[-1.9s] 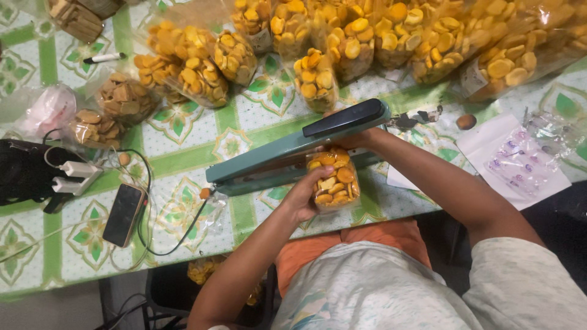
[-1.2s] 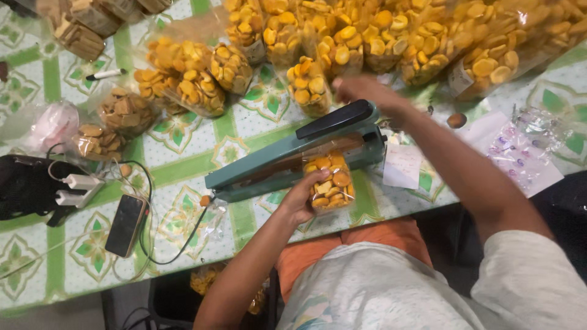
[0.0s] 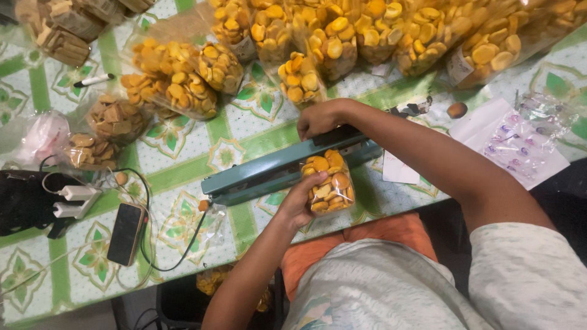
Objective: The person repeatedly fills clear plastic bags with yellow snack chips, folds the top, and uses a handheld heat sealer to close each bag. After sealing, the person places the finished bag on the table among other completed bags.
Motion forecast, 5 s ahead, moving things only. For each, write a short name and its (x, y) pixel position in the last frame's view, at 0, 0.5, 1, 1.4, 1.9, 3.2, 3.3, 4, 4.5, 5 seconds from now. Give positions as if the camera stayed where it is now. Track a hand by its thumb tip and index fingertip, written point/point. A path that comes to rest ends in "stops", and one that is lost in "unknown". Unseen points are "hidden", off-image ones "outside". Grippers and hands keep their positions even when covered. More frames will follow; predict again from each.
right hand: (307, 141)/(306, 142) (305, 141)/(301, 140) (290, 138)/(304, 131) (294, 134)/(303, 127) stops

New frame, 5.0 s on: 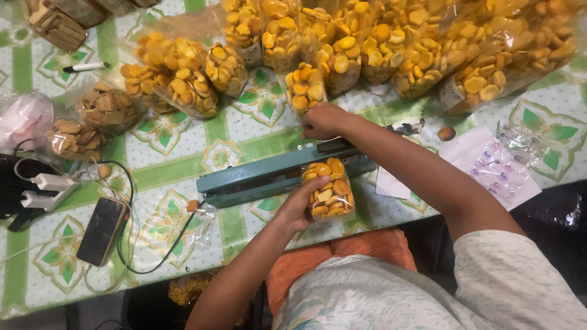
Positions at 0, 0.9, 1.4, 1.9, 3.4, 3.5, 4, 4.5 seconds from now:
teal heat sealer: (288, 175) (290, 174) (291, 174) (294, 165) stops
clear bag of yellow chips: (328, 188) (328, 188) (331, 190) (334, 188) (335, 192) (336, 193) (325, 204) (322, 211)
left hand: (325, 178)/(335, 178) (325, 177)/(336, 177) (329, 181)/(338, 180) (333, 184)/(340, 183) (332, 187)/(339, 182) (333, 188)/(339, 184) (342, 229)/(306, 180) (316, 215)/(313, 212)
right hand: (304, 138)/(312, 132) (306, 136)/(312, 131) (280, 131)/(297, 120) (347, 153)/(342, 134) (345, 156)/(346, 144) (349, 153)/(349, 146) (334, 197)/(334, 188) (328, 211)/(323, 207)

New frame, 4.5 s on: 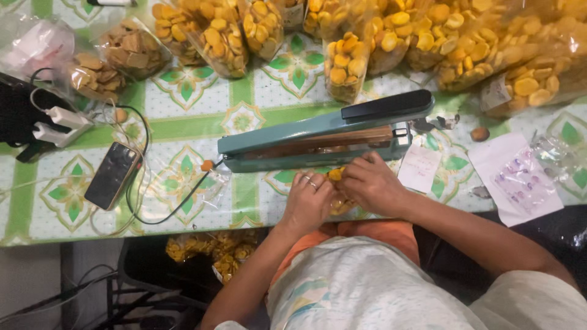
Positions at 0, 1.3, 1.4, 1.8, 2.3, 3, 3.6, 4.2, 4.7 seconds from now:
clear bag of yellow chips: (338, 191) (311, 192) (302, 195) (205, 281) (188, 246) hidden hidden hidden hidden
clear bag of yellow chips: (223, 46) (223, 46) (223, 46) (223, 46) (223, 46) (223, 46) (194, 48) (309, 182) (320, 185)
left hand: (330, 193)/(328, 190) (306, 229)/(301, 223) (301, 230)/(296, 225) (182, 285)/(184, 284) (193, 194)/(200, 190) (216, 185)/(225, 181) (251, 257)/(247, 248) (309, 224)/(274, 155) (331, 206)/(302, 158)
right hand: (345, 191)/(341, 186) (326, 229)/(328, 191) (318, 231)/(320, 197) (318, 243)/(312, 232) (337, 220)/(333, 214) (203, 90)/(194, 70) outside (315, 211)/(322, 206) (347, 218)/(351, 205)

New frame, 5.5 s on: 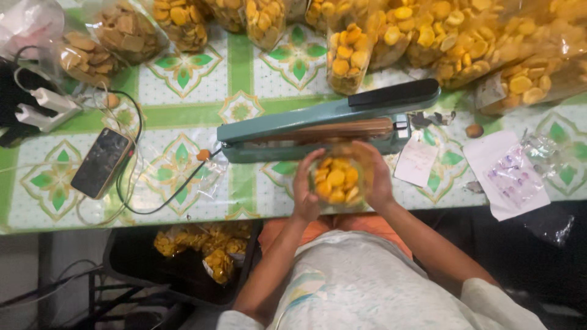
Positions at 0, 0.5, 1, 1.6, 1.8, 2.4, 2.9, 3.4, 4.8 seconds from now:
left hand: (319, 203)/(317, 155) (299, 171)/(313, 147) (319, 163)/(327, 155) (324, 164)/(333, 162) (319, 163)/(327, 157) (311, 167)/(321, 169) (322, 173)/(332, 172) (329, 177)/(334, 178) (340, 179)/(339, 176)
right hand: (373, 169)/(355, 149) (369, 156)/(356, 148) (358, 164)/(353, 157) (359, 166)/(352, 159) (358, 162)/(354, 158) (360, 163)/(367, 163) (364, 167)/(360, 168) (363, 173)/(359, 173) (357, 180)/(360, 174)

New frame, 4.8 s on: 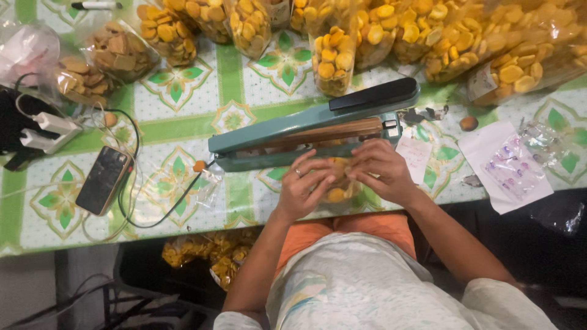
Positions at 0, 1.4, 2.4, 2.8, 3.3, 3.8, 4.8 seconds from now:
left hand: (332, 178)/(331, 175) (331, 168)/(321, 150) (331, 166)/(331, 164) (330, 165)/(328, 164) (330, 165)/(327, 165) (332, 163)/(330, 162) (350, 205)/(318, 158)
right hand: (349, 179)/(352, 172) (347, 170)/(348, 163) (347, 165)/(345, 155) (357, 158)/(365, 152) (354, 160)/(354, 158) (343, 165)/(342, 154) (340, 166)/(339, 160)

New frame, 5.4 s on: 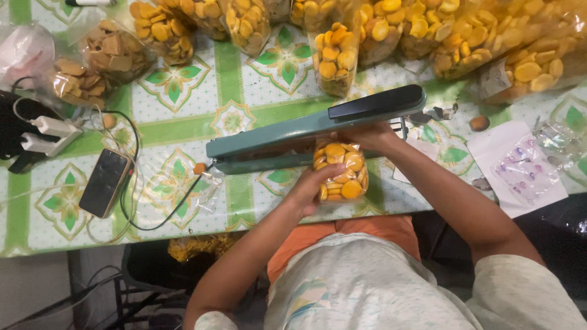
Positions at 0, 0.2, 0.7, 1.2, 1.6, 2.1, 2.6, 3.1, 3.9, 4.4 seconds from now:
left hand: (341, 167)/(346, 162) (339, 161)/(350, 161) stops
right hand: (338, 137)/(338, 123) (333, 132)/(333, 123) (333, 133)/(337, 117) (388, 46)/(380, 67) (318, 112)/(328, 114) (322, 123)/(318, 122) (324, 121)/(318, 118) (307, 112)/(317, 105) (313, 106)/(318, 103) (315, 106)/(320, 104)

